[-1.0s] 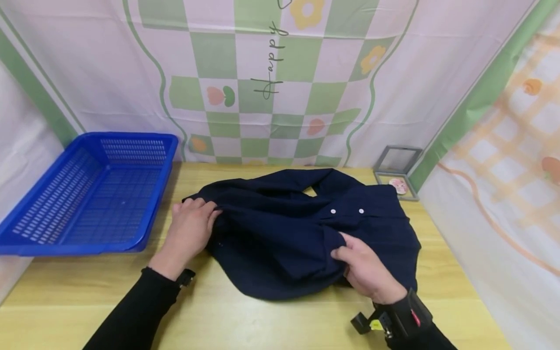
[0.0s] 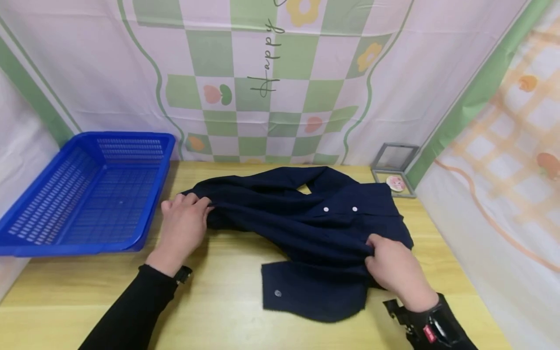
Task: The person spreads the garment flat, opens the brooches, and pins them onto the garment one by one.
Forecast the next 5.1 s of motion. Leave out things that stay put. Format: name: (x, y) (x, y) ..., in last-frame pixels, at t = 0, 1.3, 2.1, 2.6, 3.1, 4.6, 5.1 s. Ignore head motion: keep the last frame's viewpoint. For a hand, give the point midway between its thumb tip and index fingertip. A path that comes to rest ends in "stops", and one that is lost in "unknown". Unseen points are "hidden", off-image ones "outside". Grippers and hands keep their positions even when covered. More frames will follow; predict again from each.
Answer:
navy button-up shirt: (304, 228) (292, 227) (296, 227) (296, 227) (296, 228) (286, 234) (285, 238)
left hand: (222, 206) (255, 248) (258, 231) (262, 231) (270, 231) (187, 279) (184, 269)
right hand: (382, 256) (420, 246) (408, 247) (402, 250) (399, 254) (417, 256) (429, 271)

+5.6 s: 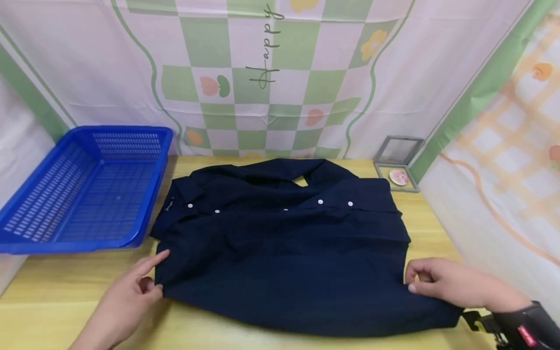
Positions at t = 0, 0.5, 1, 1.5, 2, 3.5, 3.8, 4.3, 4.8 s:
left hand: (178, 271) (194, 275) (280, 284) (279, 323) (257, 275) (255, 243) (249, 236) (242, 239) (236, 245)
right hand: (420, 285) (406, 284) (371, 270) (373, 271) (335, 272) (360, 266) (361, 265) (379, 264) (381, 287)

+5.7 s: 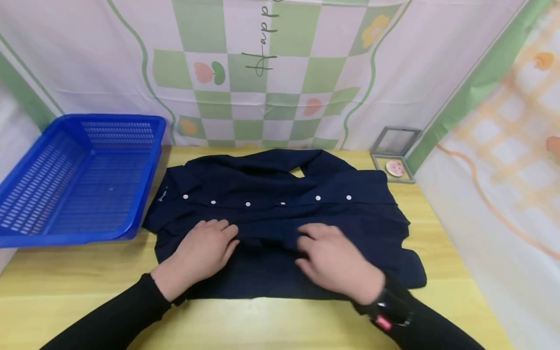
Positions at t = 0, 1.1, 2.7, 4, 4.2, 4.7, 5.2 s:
left hand: (248, 242) (235, 255) (246, 274) (254, 276) (253, 277) (220, 217) (220, 219)
right hand: (313, 253) (263, 263) (409, 268) (397, 275) (397, 272) (392, 251) (366, 224)

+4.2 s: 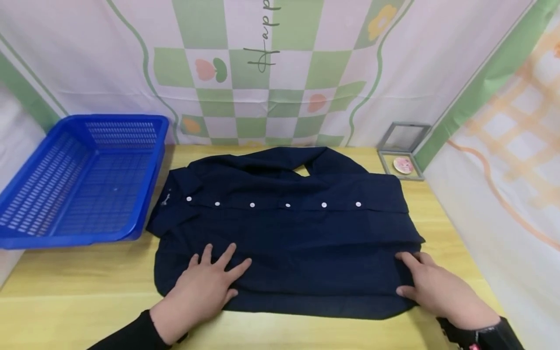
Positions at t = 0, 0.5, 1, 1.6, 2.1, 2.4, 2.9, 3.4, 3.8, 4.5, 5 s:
left hand: (257, 278) (223, 217) (223, 219) (250, 163) (242, 162) (241, 164) (242, 159) (247, 203) (246, 154) (244, 162) (257, 181)
right hand: (407, 272) (401, 252) (374, 224) (364, 177) (374, 202) (371, 213) (377, 232) (379, 225) (333, 179) (345, 173) (343, 176)

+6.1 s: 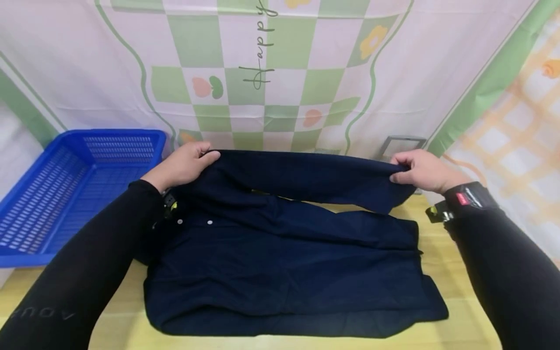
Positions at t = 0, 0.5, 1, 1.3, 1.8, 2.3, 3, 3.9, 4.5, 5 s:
left hand: (222, 158) (220, 181) (224, 154) (235, 178) (235, 196) (234, 193) (236, 201) (225, 193) (213, 181) (243, 188)
right hand: (404, 177) (422, 188) unknown

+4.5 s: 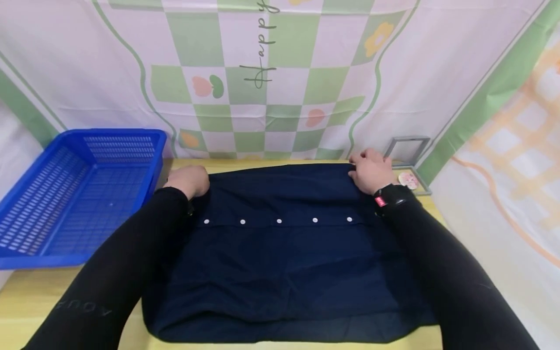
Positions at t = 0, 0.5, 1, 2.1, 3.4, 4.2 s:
left hand: (214, 182) (244, 189) (246, 193) unknown
right hand: (363, 167) (355, 183) (370, 170) (373, 171) unknown

